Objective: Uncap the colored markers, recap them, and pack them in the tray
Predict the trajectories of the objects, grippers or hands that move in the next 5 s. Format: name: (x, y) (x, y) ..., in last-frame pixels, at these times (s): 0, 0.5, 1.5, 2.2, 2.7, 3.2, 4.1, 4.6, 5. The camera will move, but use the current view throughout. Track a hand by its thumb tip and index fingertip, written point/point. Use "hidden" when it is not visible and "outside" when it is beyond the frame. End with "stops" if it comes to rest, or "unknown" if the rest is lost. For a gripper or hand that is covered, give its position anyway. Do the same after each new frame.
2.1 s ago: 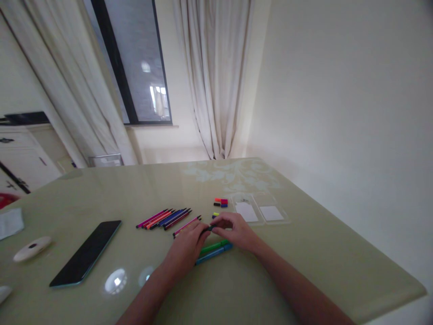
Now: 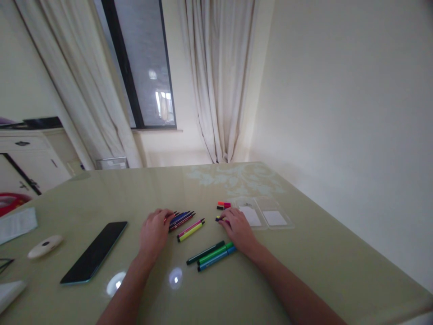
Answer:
dark purple marker: (180, 219) (181, 219) (205, 227) (204, 247) stops
yellow marker: (191, 232) (191, 232) hidden (198, 226) (201, 228) (208, 225) (207, 240) (197, 227) (197, 227)
dark purple marker cap: (219, 219) (216, 222) (217, 223) (216, 236) stops
yellow marker cap: (219, 217) (219, 217) (219, 217) (219, 217) (217, 220) (218, 220) (217, 232) (208, 219) (208, 219)
black marker cap: (220, 208) (220, 208) (220, 208) (220, 208) (220, 208) (220, 208) (220, 208) (219, 213) (213, 219)
left hand: (171, 214)/(173, 216) (176, 221)/(177, 225) (205, 228)/(208, 228) (204, 234)/(202, 238) (198, 230)/(197, 231) (205, 228)/(206, 230) (206, 231)/(204, 235) (170, 214)/(172, 215) (164, 213)/(166, 214)
right hand: (221, 220)/(220, 220) (216, 223)/(214, 223) (219, 222)/(216, 221) (220, 222)/(218, 221) (220, 221)/(215, 219) (216, 222)/(215, 219) (223, 209)/(220, 207) (221, 214)/(220, 213) (215, 221)/(211, 219)

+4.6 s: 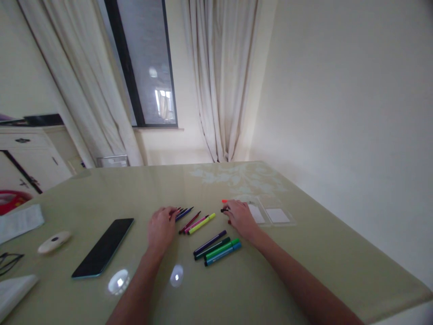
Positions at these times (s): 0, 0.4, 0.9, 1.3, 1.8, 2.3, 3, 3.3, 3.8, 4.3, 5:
yellow marker: (201, 224) (201, 224) (211, 236) (215, 237) stops
black marker: hidden hidden hidden hidden (173, 216) (203, 216) (210, 221) (211, 221) (211, 233) stops
pink marker: (195, 224) (195, 224) (195, 224) (195, 224) (195, 224) hidden hidden hidden (202, 220) (208, 220) (216, 220)
yellow marker cap: (212, 216) (212, 216) (219, 232) (222, 234) (222, 234) (222, 234) hidden hidden hidden hidden hidden
black marker cap: (223, 210) (218, 216) (222, 213) (225, 209) (223, 211) (223, 210) (219, 219) (219, 218) (219, 231) (219, 231) hidden
left hand: (175, 211)/(177, 212) (169, 211)/(170, 211) (209, 233)/(207, 237) (174, 213)/(177, 213) (170, 217)/(171, 218) (198, 217)/(202, 214) (211, 223)/(212, 223) (211, 223)/(213, 222) (199, 222)/(200, 224) (204, 222)/(204, 223) (211, 223)/(214, 223)
right hand: (225, 212)/(223, 211) (220, 218)/(216, 216) (222, 216)/(220, 214) (227, 211)/(224, 210) (225, 213)/(222, 210) (225, 210)/(222, 208) (220, 219)/(218, 218) (223, 214)/(220, 214) (231, 218)/(231, 222) (227, 213)/(225, 215) (224, 215)/(221, 216)

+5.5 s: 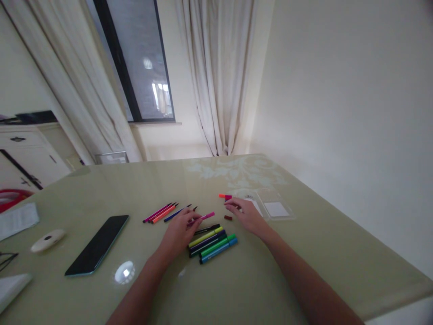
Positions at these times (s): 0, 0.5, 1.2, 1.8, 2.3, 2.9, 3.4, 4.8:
pink marker: (203, 218) (201, 228) stops
brown marker: (185, 218) (185, 218) (201, 214) (208, 216) (208, 218) (209, 221) (205, 223) (201, 217)
orange marker: (165, 213) (165, 213) (165, 213) (165, 213) (165, 213) (165, 213) (165, 213) (179, 205)
pink marker cap: (211, 214) (210, 223) (210, 223) (210, 223) hidden hidden hidden hidden
brown marker cap: (228, 218) (227, 216) (223, 207) (218, 213) (216, 215) hidden hidden (209, 213)
orange marker cap: (222, 196) (222, 196) (222, 196) (222, 196) (222, 196) (222, 196) (222, 196) (219, 207)
left hand: (203, 219)/(204, 221) (165, 205)/(168, 207) (198, 215)/(198, 216) (205, 218)/(207, 218) (209, 219)/(213, 218) (212, 227)/(214, 226) (214, 227)/(213, 223) (178, 206)/(179, 207)
right hand: (226, 207)/(223, 209) (227, 219)/(227, 217) (224, 208)/(222, 207) (219, 212)/(218, 212) (220, 213)/(217, 217) (213, 220)/(216, 223) (209, 222)/(216, 225) (219, 207)/(218, 205)

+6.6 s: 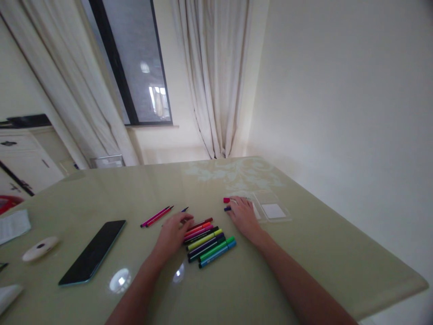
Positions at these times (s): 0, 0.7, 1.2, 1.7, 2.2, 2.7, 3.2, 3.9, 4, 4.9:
dark blue marker: (181, 212) (199, 217) (204, 216) (205, 219) (201, 215) stops
red marker: (159, 217) (159, 217) (159, 217) (159, 217) (165, 212) (173, 213) (201, 216) (206, 219) (206, 219) (194, 222)
dark blue marker cap: (227, 209) (219, 211) (218, 213) (212, 217) (206, 213) (206, 213) hidden hidden hidden hidden
red marker cap: (227, 201) (227, 201) (227, 201) (227, 201) (224, 204) (222, 207) (218, 210) (212, 217) (211, 218) (204, 217)
magenta marker cap: (227, 199) (227, 199) (227, 199) (227, 199) (227, 199) (227, 199) (227, 199) (227, 199) (227, 199) (224, 208)
left hand: (191, 218)/(192, 219) (197, 219)/(198, 220) (200, 219)/(202, 219) (202, 219)/(206, 221) (177, 213)/(181, 212) (172, 213)/(173, 214) (197, 218)/(200, 219) (204, 220)/(205, 221) (204, 220)/(205, 222) (157, 214)/(155, 213)
right hand: (229, 210)/(226, 207) (219, 211)/(217, 211) (216, 215)/(215, 214) (214, 215)/(213, 216) (227, 210)/(222, 203) (223, 210)/(219, 209) (217, 212)/(215, 210) (214, 215)/(211, 215) (213, 216)/(210, 216) (225, 210)/(222, 211)

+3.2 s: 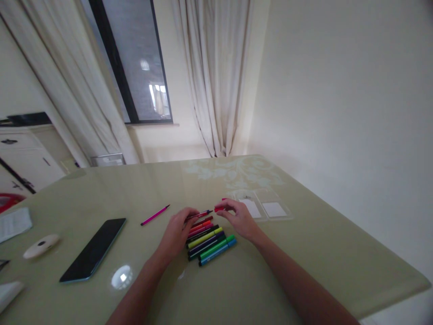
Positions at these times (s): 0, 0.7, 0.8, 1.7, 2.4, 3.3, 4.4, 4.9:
clear plastic marker case: (261, 207) (261, 207) (261, 207) (261, 207) (261, 207) (263, 207) (243, 213) (234, 217)
light blue marker: (218, 253) (218, 253) (218, 253) (218, 253) (218, 253) (218, 253) (205, 242) (201, 245)
bright green marker: (216, 247) (216, 247) (216, 247) (216, 247) (216, 247) (216, 247) (205, 238) (201, 240)
dark green marker: (207, 248) (207, 248) (207, 248) (207, 248) (207, 248) (207, 248) (200, 234) (200, 236)
dark purple marker: (206, 244) (206, 244) (206, 244) (206, 244) (206, 244) (206, 244) (199, 231) (200, 232)
yellow marker: (205, 237) (205, 237) (205, 237) (205, 237) (205, 237) (205, 237) (197, 228) (200, 227)
black marker: (202, 233) (202, 233) (202, 233) (202, 233) (202, 233) (202, 233) (199, 223) (201, 224)
pink marker: (199, 230) (199, 230) (199, 230) (199, 230) (199, 230) (199, 230) (201, 220) (202, 220)
orange marker: (198, 227) (198, 227) (198, 227) (198, 227) (198, 227) (198, 227) (200, 217) (202, 217)
dark blue marker: (201, 214) (201, 214) (201, 214) (201, 214) (201, 214) (201, 214) (197, 208) (192, 208)
red marker: (201, 215) (206, 217) (206, 217) (194, 220) (194, 220) (194, 220) (197, 213) (200, 212)
magenta marker: (155, 215) (155, 215) (155, 215) (157, 214) (207, 216) (193, 214) (196, 211) (193, 210)
red marker cap: (219, 209) (212, 215) (211, 216) (204, 216) hidden hidden hidden hidden
magenta marker cap: (225, 200) (225, 200) (225, 200) (225, 207) (218, 211) (202, 211) hidden hidden
left hand: (198, 216)/(200, 217) (205, 218)/(205, 220) (205, 218)/(205, 220) (157, 212)/(155, 212) (200, 217)/(202, 218) (188, 214)/(190, 216) (206, 241)/(193, 210) (212, 243)/(198, 211)
right hand: (217, 211)/(215, 208) (214, 214)/(212, 213) (213, 214)/(211, 214) (225, 208)/(222, 210) (215, 213)/(212, 211) (245, 194)/(243, 188) (240, 203)/(240, 203) (232, 207)/(232, 207)

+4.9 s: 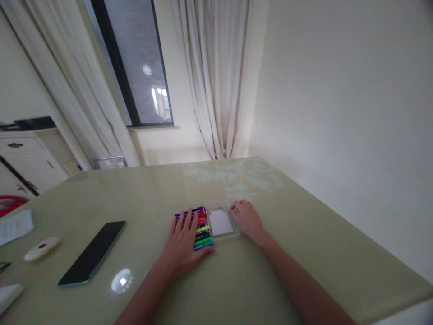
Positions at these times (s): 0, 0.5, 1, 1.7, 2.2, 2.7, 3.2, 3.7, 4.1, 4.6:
clear plastic marker case: (233, 220) (234, 221) (241, 219) (243, 225) stops
light blue marker: (200, 248) (201, 249) (199, 245) (194, 237) (211, 237) (219, 220) (221, 224) (220, 227) stops
bright green marker: (199, 244) (201, 243) (196, 236) (179, 242) (179, 242) (179, 242) (179, 242) (179, 242) (190, 239) (196, 235)
dark green marker: (198, 239) (201, 238) (197, 231) hidden hidden (179, 237) (179, 237) (179, 237) hidden hidden
dark purple marker: (199, 236) (202, 234) (198, 228) hidden hidden hidden (186, 233) (186, 233) hidden hidden
yellow marker: (200, 230) (203, 228) (199, 223) hidden hidden hidden (187, 228) (187, 228) (187, 228) hidden
black marker: (200, 227) (202, 225) (199, 220) hidden hidden hidden (187, 224) (187, 224) hidden hidden
pink marker: (200, 223) (202, 220) (199, 216) hidden hidden (185, 220) (185, 220) (185, 220) hidden hidden
orange marker: (200, 220) (202, 218) (199, 214) hidden hidden (185, 218) (185, 218) (185, 218) hidden hidden
red marker: (200, 215) (200, 214) (198, 210) (188, 213) (188, 213) (188, 213) (188, 213) (188, 213) (188, 213) hidden
left hand: (211, 247)/(198, 214) (216, 248)/(200, 215) (207, 238)/(199, 211) (203, 220)/(204, 220) (207, 217)/(202, 218) (212, 223)/(209, 221) (219, 244)/(224, 232) (220, 242)/(225, 240) (201, 236)/(198, 237) (201, 217)/(203, 215)
right hand: (232, 210)/(231, 210) (231, 211)/(231, 211) (240, 209)/(240, 209) (232, 206)/(234, 210) (210, 220)/(208, 221) (217, 213)/(219, 208) (219, 216)/(221, 214) (219, 220)/(220, 222) (223, 210)/(223, 215) (214, 214)/(215, 219)

